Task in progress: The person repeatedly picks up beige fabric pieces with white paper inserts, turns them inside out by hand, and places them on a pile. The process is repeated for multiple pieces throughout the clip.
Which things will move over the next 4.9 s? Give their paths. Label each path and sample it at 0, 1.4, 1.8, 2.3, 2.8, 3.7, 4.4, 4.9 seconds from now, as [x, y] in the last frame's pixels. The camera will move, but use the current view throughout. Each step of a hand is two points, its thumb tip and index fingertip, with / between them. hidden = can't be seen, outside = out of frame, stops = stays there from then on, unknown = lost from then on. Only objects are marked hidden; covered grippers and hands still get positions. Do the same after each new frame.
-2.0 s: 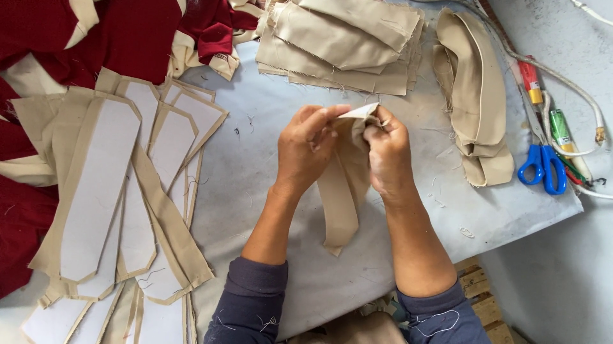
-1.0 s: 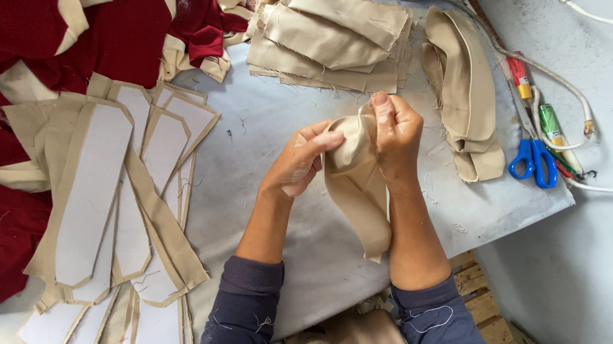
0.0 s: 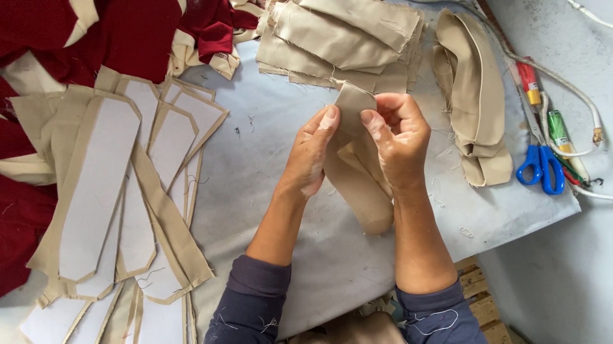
beige fabric cuff piece: [354, 161] [336, 135] [321, 138] [303, 128] [329, 160] [335, 106] [485, 69] [485, 69]
left hand: [335, 111]/[348, 104] [314, 107]/[320, 109] [275, 93]/[296, 108] [259, 101]/[278, 113] [291, 108]/[286, 98] [227, 87]/[238, 89] [168, 124]/[177, 118] [120, 149]/[140, 142]
right hand: [362, 112]/[371, 102] [340, 126]/[350, 129] [359, 111]/[356, 106] [329, 139]/[326, 146] [349, 157]/[350, 167] [425, 98]/[425, 94] [509, 109]/[528, 99] [487, 106]/[487, 104]

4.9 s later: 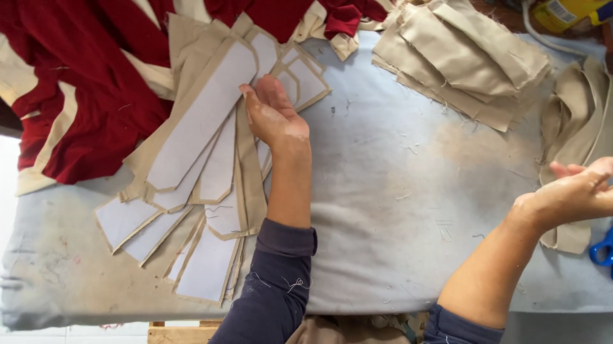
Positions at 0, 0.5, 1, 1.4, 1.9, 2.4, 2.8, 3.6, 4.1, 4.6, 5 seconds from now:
beige fabric cuff piece with white insert: [199, 115] [231, 92] [472, 146] [450, 138] [432, 169] [428, 194] [433, 195] [444, 196] [449, 196] [455, 204] [444, 171]
left hand: [240, 88]/[248, 89] [272, 71]/[280, 76] [435, 135]/[442, 121] [429, 104]/[430, 82] [432, 107]/[427, 115] [473, 146]/[462, 132] [466, 140]/[461, 134] [438, 144]/[435, 140] [460, 132]/[455, 135] [442, 151]/[442, 130] [441, 122]/[439, 111]
right hand: [602, 173]/[602, 171] [549, 139]/[541, 131] [579, 128]/[612, 131] [462, 161]/[459, 156] [427, 180]/[421, 169] [475, 134]/[477, 135] [488, 132]/[469, 128] [492, 134]/[480, 142] [468, 142]/[473, 142] [466, 143]/[465, 135] [440, 172]/[459, 124]

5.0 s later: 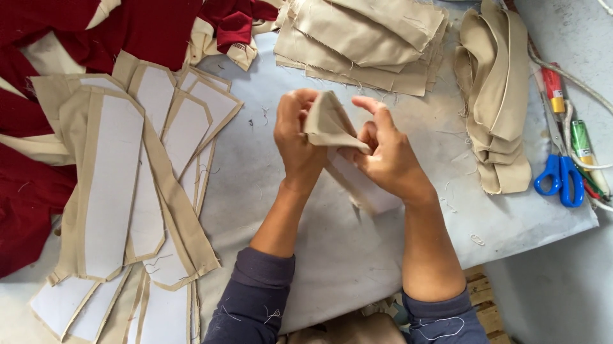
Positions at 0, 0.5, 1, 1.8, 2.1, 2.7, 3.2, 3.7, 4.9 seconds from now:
beige fabric cuff piece with white insert: [347, 153] [360, 128] [353, 119] [367, 176] [379, 182] [376, 176] [384, 174] [380, 178] [369, 193]
left hand: [332, 106]/[324, 96] [314, 91]/[325, 74] [324, 108]/[303, 58] [365, 123]/[365, 114] [363, 119]/[368, 125] [365, 123]/[363, 132] [379, 126]/[388, 126] [370, 115]/[380, 114] [340, 105]/[338, 139]
right hand: [353, 151]/[354, 102] [375, 135]/[387, 121] [396, 109]/[388, 96] [396, 110]/[388, 107] [417, 99]/[399, 111] [409, 100]/[396, 113] [424, 96]/[408, 110] [418, 95]/[409, 100] [369, 127]/[368, 139]

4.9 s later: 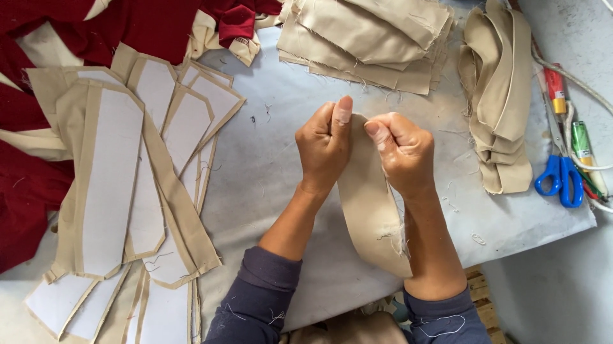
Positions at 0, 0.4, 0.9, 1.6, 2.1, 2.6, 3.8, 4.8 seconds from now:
beige fabric cuff piece with white insert: [370, 191] [359, 162] [296, 115] [279, 110] [249, 81] [292, 77] [341, 89] [343, 101]
left hand: [342, 101]/[339, 136] [323, 86]/[325, 97] [231, 80]/[244, 83] [213, 81]/[226, 81] [240, 75]/[240, 76] [280, 71]/[280, 69] [262, 77]/[253, 77] [304, 97]/[297, 81]
right hand: [371, 124]/[369, 136] [355, 131]/[356, 131] [365, 119]/[364, 122] [356, 135]/[354, 121] [410, 189]/[376, 168] [359, 113]/[365, 101] [424, 105]/[430, 114] [358, 105]/[383, 81]

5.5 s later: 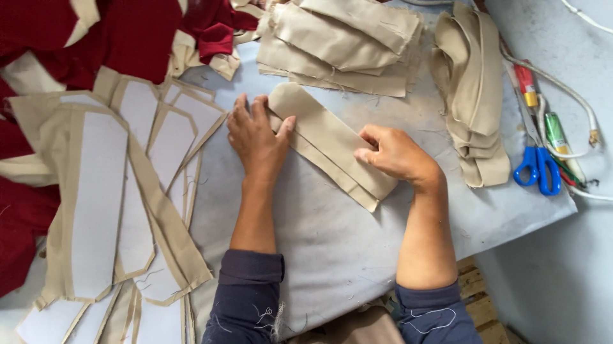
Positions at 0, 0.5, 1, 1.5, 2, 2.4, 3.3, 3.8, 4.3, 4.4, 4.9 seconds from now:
beige fabric cuff piece with white insert: [328, 143] [462, 67] [495, 81] stops
beige fabric cuff piece with white insert: [95, 203] [95, 203] [95, 203] [95, 203] [90, 212] [206, 59] [316, 63] [355, 155] [363, 177] [362, 181] [358, 176]
left hand: [290, 119]/[263, 102] [295, 117]/[280, 102] [329, 132]/[313, 102] [334, 123]/[321, 97] [336, 122]/[322, 95] [330, 95]/[332, 86] [310, 76]/[292, 50] [370, 104]/[361, 100] [381, 112]/[371, 107] [376, 107]/[369, 108] [370, 106]/[361, 114]
right hand: [361, 154]/[359, 146] [492, 94]/[493, 92] [436, 96]/[446, 81] [166, 140]/[153, 123] [93, 163]/[80, 165] [246, 80]/[258, 82] [360, 102]/[373, 57] [395, 73]/[351, 87] [389, 94]/[394, 87] [384, 103]/[390, 96] [381, 94]/[362, 94]

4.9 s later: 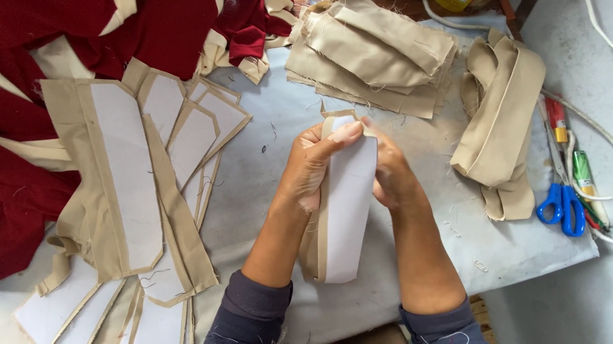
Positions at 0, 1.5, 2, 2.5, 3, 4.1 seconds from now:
beige fabric cuff piece with white insert: [342, 196] [358, 175] [347, 168] [348, 152] [361, 153] [374, 190]
left hand: [359, 130]/[350, 136] [314, 114]/[312, 111] [293, 93]/[341, 89] [321, 120]/[311, 85] [338, 130]/[350, 99] [371, 145]/[376, 143]
right hand: [372, 119]/[354, 116] [353, 152]/[364, 132] [361, 165]/[355, 144] [367, 127]/[400, 98] [367, 132]/[374, 122] [410, 98]/[400, 136]

